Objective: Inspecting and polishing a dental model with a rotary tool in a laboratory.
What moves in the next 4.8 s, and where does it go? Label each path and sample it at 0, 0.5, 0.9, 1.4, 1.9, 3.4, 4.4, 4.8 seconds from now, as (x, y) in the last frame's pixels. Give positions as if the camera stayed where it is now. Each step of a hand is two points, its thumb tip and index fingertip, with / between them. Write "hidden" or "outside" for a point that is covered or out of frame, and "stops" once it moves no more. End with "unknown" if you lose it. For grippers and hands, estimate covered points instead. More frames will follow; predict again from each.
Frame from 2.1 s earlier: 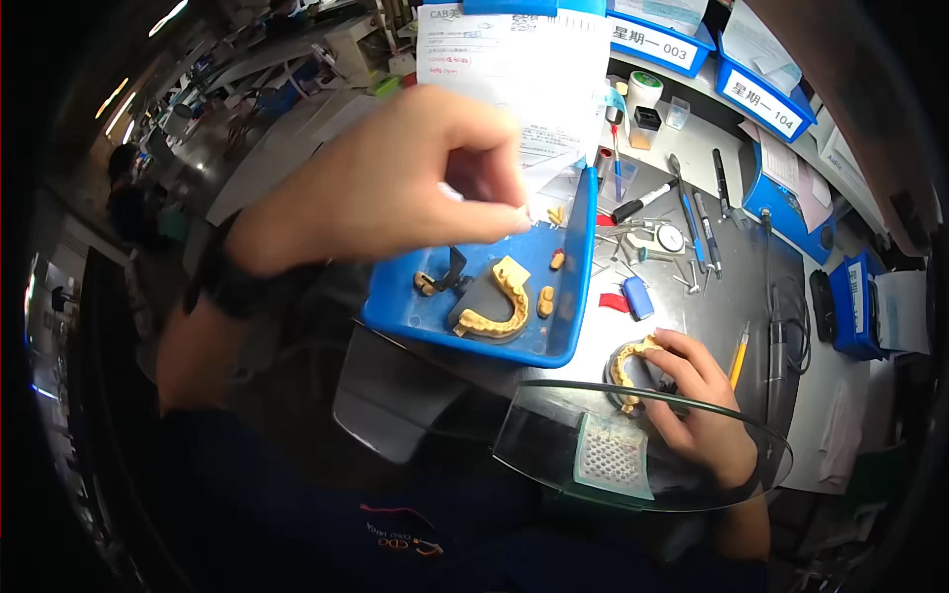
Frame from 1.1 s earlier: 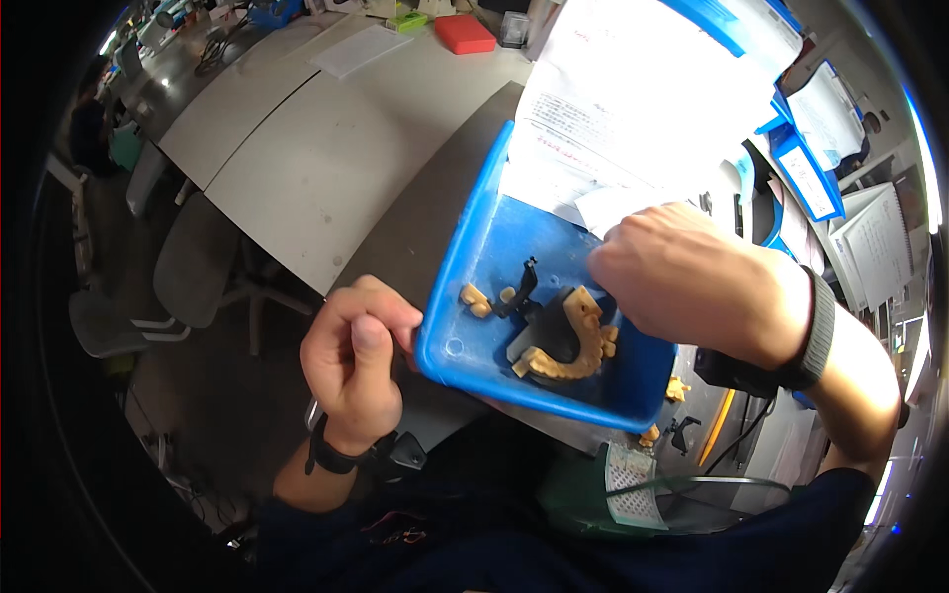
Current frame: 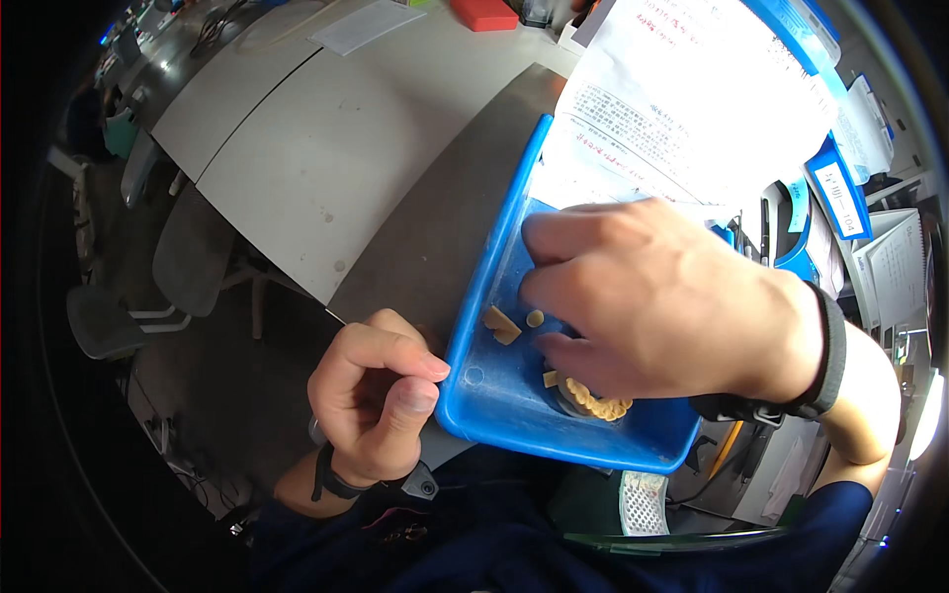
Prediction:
yellow dental arch model on grey base with black hinge: (590, 396) (590, 396) (590, 396) (597, 374) (772, 371) (722, 397) stops
left hand: (431, 388)/(421, 361) (414, 381)/(410, 355) (411, 356)/(411, 343) (336, 317)/(363, 277) (320, 332)/(343, 389) (651, 422)/(669, 402) (500, 484)/(491, 476) (512, 403)/(520, 377)
right hand: (573, 324)/(575, 304) (675, 264)/(658, 273) (698, 277)/(679, 321) (606, 306)/(615, 285) (815, 363)/(818, 377) (691, 441)/(702, 416) (704, 444)/(710, 437) (702, 445)/(706, 435)

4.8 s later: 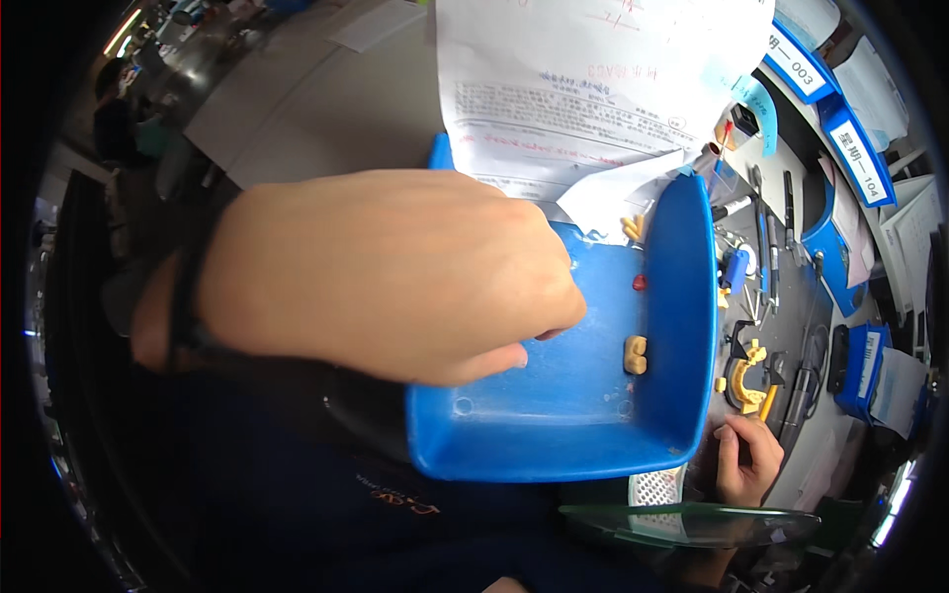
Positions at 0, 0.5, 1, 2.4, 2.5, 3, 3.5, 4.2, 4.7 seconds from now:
white printed work order sheet: (593, 82) (585, 66) (800, 91) (597, 50) stops
left hand: (501, 352)/(510, 325) (466, 85)/(453, 87) (688, 162)/(739, 132) (511, 518)/(532, 512) (519, 474)/(539, 468) (538, 367)/(555, 327) (503, 576)/(513, 581) (438, 561)/(446, 562) (462, 464)/(472, 463)
right hand: (727, 430)/(731, 419) (726, 430)/(729, 420) (727, 430)/(730, 421) (712, 439)/(714, 430) (714, 442)/(716, 433) (757, 545)/(756, 534) (452, 564)/(461, 537) (579, 545)/(587, 525) (677, 491)/(689, 480)

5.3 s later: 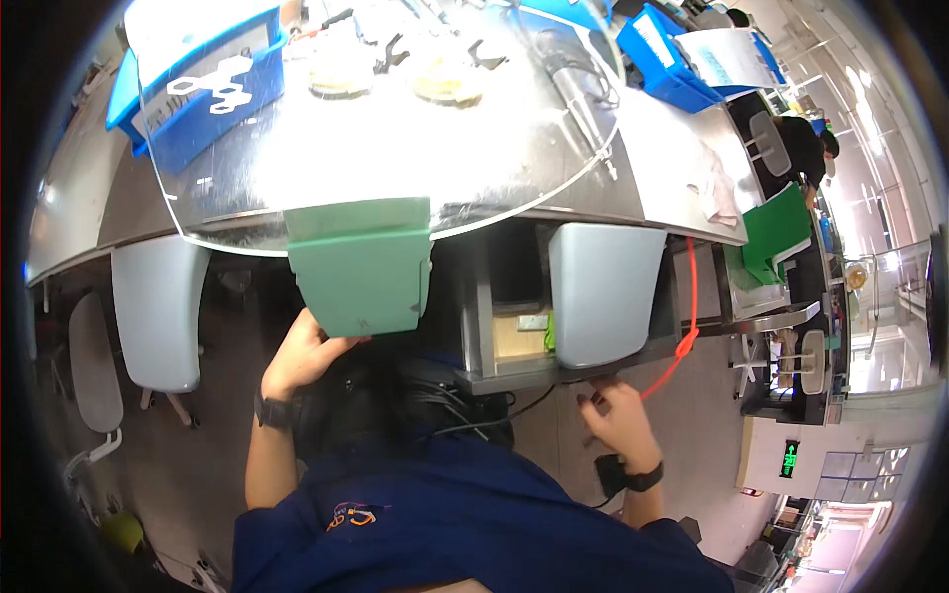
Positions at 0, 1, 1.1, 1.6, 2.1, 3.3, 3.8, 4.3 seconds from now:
grey workbench drawer: (516, 338) (508, 284) stops
green snack bag: (550, 331) (648, 310) (657, 307) (562, 371) (524, 348) (641, 309) hidden hidden
left hand: (359, 334)/(366, 320) (357, 372)/(362, 358) (376, 397)/(380, 378) (566, 415)/(588, 363) (539, 385)/(547, 359) (511, 426)/(519, 414) (521, 396)/(532, 353) (506, 449)/(528, 421)
right hand: (586, 401)/(590, 386) (646, 309)/(644, 314) (665, 316)/(662, 323) (593, 401)/(598, 392) (559, 386)/(567, 365) (647, 306)/(648, 321) (654, 372)/(644, 352) (500, 473)/(569, 376)

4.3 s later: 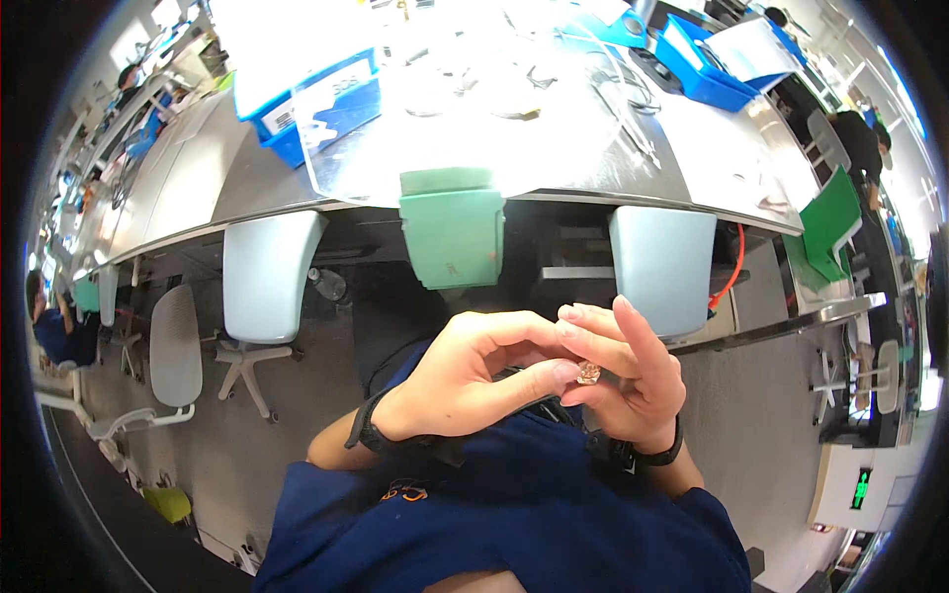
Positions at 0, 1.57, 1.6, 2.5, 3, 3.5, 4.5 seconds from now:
gold foil-wrapped candy: (587, 372) (477, 299) (474, 295) (496, 316) (494, 311) (494, 313) (495, 303)
left hand: (563, 372)/(583, 349) (472, 320)/(471, 287) (470, 317)/(468, 283) (488, 331)/(491, 303) (477, 328)/(482, 299) (480, 326)/(485, 300) (486, 323)/(481, 301)
right hand: (558, 403)/(610, 292) (676, 85)/(677, 86) (674, 79)/(674, 80) (515, 327)/(511, 306) (510, 317)/(505, 304) (511, 310)/(503, 303) (507, 314)/(504, 295)

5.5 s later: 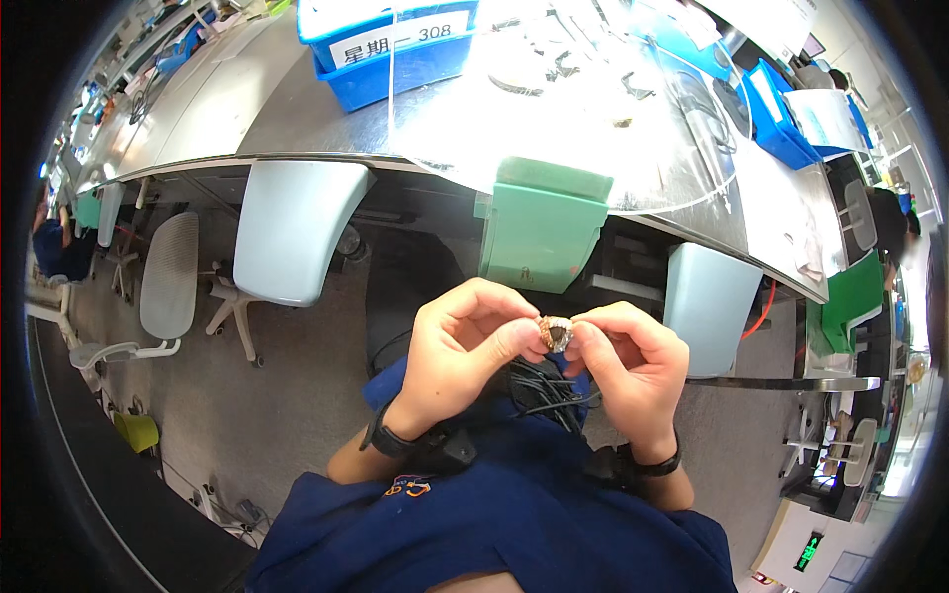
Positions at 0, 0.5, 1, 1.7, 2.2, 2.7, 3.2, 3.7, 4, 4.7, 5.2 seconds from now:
gold foil-wrapped candy: (556, 334) (560, 329) hidden hidden hidden (465, 363) (309, 395) (174, 416) (128, 456) (211, 471) (219, 461)
black cable bundle: hidden hidden hidden hidden hidden hidden hidden hidden hidden (427, 412) (365, 349)
left hand: (535, 341)/(535, 321) (529, 339)/(539, 334) outside outside outside/(478, 586) (424, 368)/(422, 380) (297, 401)/(290, 385) (157, 424)/(163, 415) (121, 470)/(120, 458) (208, 471)/(214, 464) (218, 462)/(223, 457)
right hand: (573, 342)/(568, 326) (586, 335)/(581, 324) (642, 590)/(629, 559) (695, 537)/(690, 526) (632, 576)/(624, 570) (500, 350)/(506, 345) (315, 386)/(318, 384) (188, 412)/(191, 408) (139, 459)/(145, 456) (413, 399)/(475, 426) (353, 367)/(364, 365)

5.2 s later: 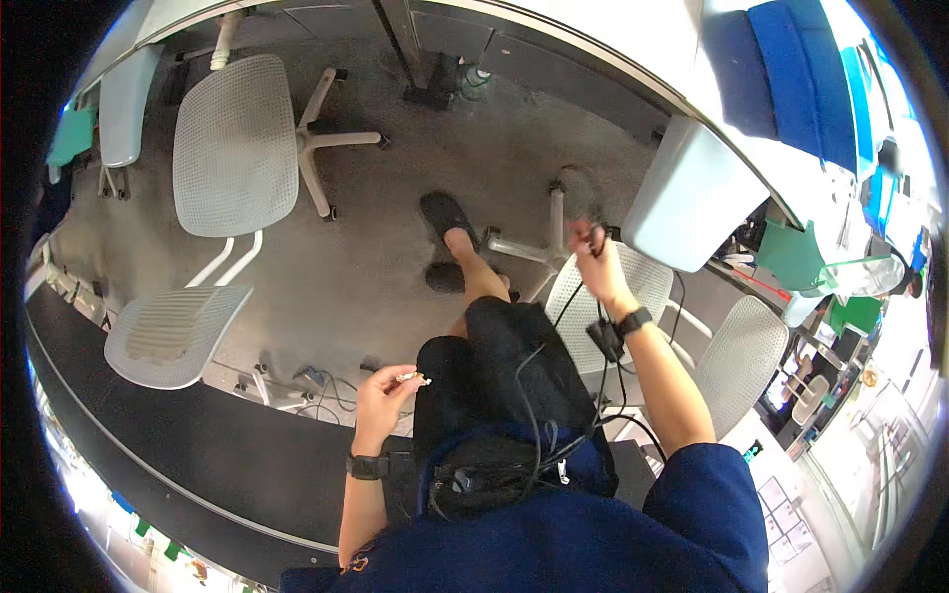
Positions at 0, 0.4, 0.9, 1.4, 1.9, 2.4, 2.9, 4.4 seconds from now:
gold foil-wrapped candy: (415, 378) (366, 385) (382, 371) (336, 439) (275, 456) (174, 413) (152, 352) hidden
black cable bundle: (596, 240) (620, 259) (573, 251) (523, 285) (497, 268) (305, 322) hidden (262, 457)
left hand: (419, 382)/(417, 370) (370, 387)/(367, 376) (385, 371)/(381, 363) (337, 438)/(346, 438) (272, 463)/(276, 453) (174, 420)/(179, 412) (152, 353)/(154, 352) (118, 315)/(124, 320)
right hand: (571, 252)/(569, 245) (603, 274)/(604, 266) (618, 238)/(614, 239) (519, 306)/(526, 280) (483, 252)/(499, 242) (298, 295)/(303, 292) (208, 304)/(220, 298) (257, 447)/(268, 455)

